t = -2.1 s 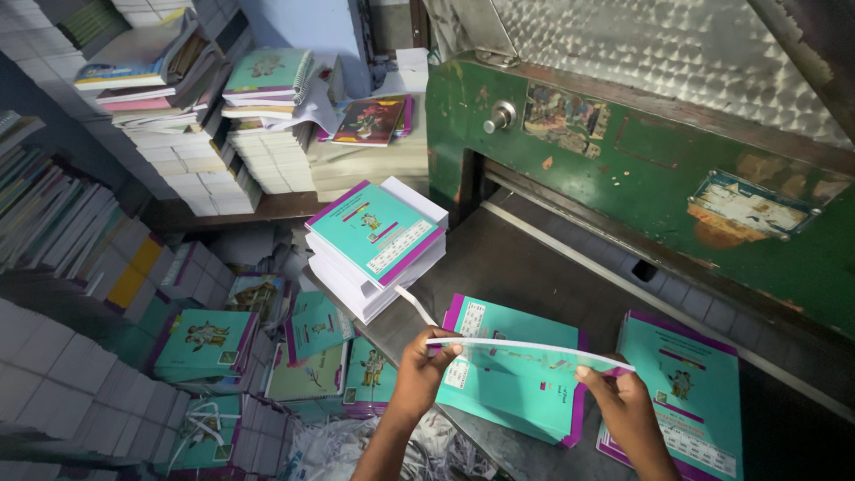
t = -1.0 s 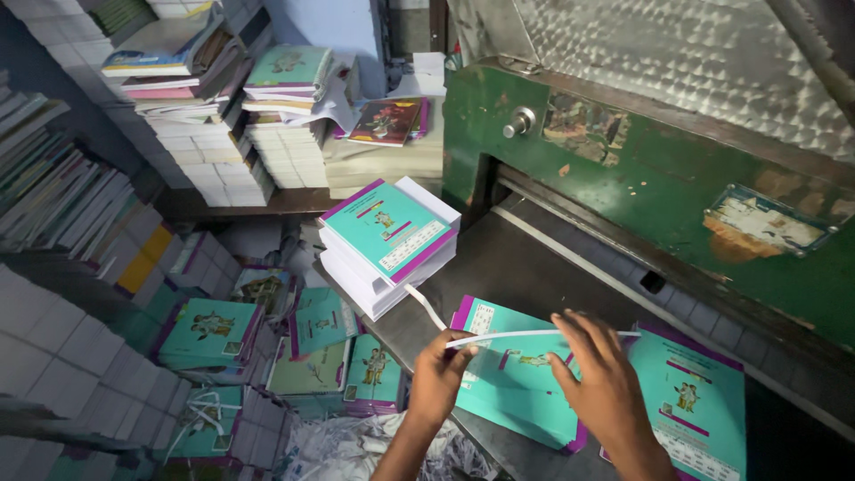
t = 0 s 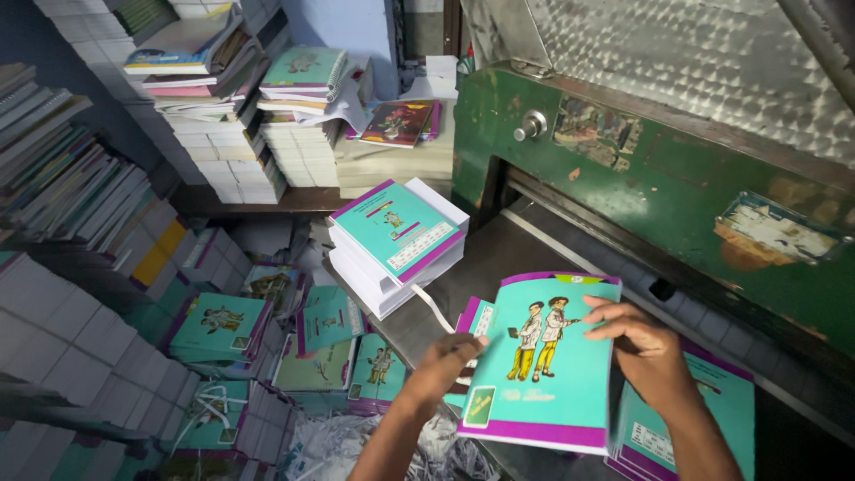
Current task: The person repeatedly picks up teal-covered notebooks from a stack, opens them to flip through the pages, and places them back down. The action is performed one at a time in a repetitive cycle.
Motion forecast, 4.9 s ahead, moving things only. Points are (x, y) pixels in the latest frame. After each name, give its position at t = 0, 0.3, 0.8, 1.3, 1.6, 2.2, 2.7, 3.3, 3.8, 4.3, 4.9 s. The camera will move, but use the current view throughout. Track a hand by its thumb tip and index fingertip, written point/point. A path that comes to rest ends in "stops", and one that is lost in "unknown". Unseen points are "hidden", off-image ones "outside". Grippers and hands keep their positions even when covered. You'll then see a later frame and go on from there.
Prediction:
left hand: (481, 341)/(476, 340) (491, 347)/(491, 335) (500, 346)/(498, 329) (506, 369)/(502, 334) (502, 370)/(499, 336) (501, 371)/(497, 335) (502, 371)/(498, 335) (500, 371)/(494, 335) (501, 371)/(495, 334) (501, 371)/(490, 329) (540, 377)/(535, 363)
right hand: (598, 345)/(589, 341) (589, 352)/(584, 345) (619, 375)/(569, 381) (570, 393)/(573, 382) (569, 393)/(571, 383) (569, 394)/(572, 382) (571, 394)/(573, 383) (570, 394)/(571, 383) (571, 394)/(574, 385) (570, 392)/(570, 383) (588, 378)/(572, 381)

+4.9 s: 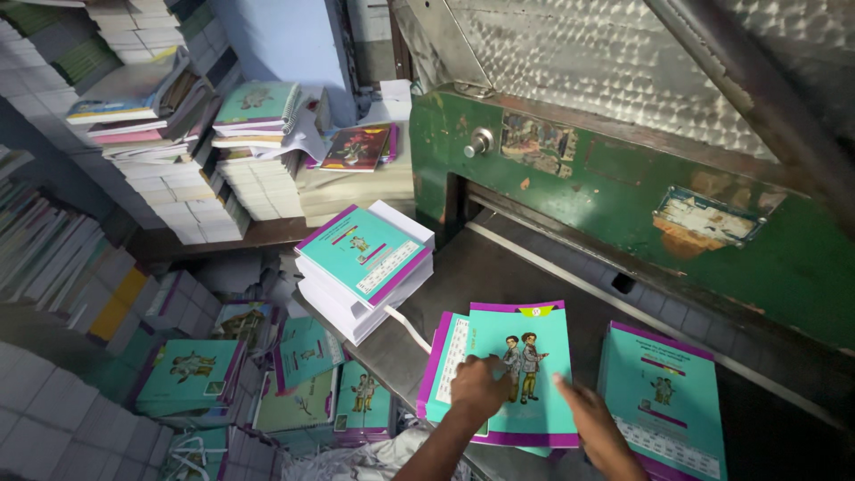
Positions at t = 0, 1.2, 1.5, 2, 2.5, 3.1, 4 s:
teal notebook with purple trim: (520, 373) (509, 368) (515, 371) (499, 380) (482, 381) stops
left hand: (511, 380)/(505, 367) (508, 359)/(517, 357) (508, 357)/(515, 362) (466, 348)/(473, 355) (393, 358)/(388, 365) (397, 378)/(391, 365) (410, 396)/(393, 379)
right hand: (556, 375)/(544, 380) (584, 351)/(533, 365) (548, 373)/(536, 379) (554, 403)/(554, 394) (573, 410)/(585, 400) (573, 413)/(583, 403) (574, 412)/(579, 405)

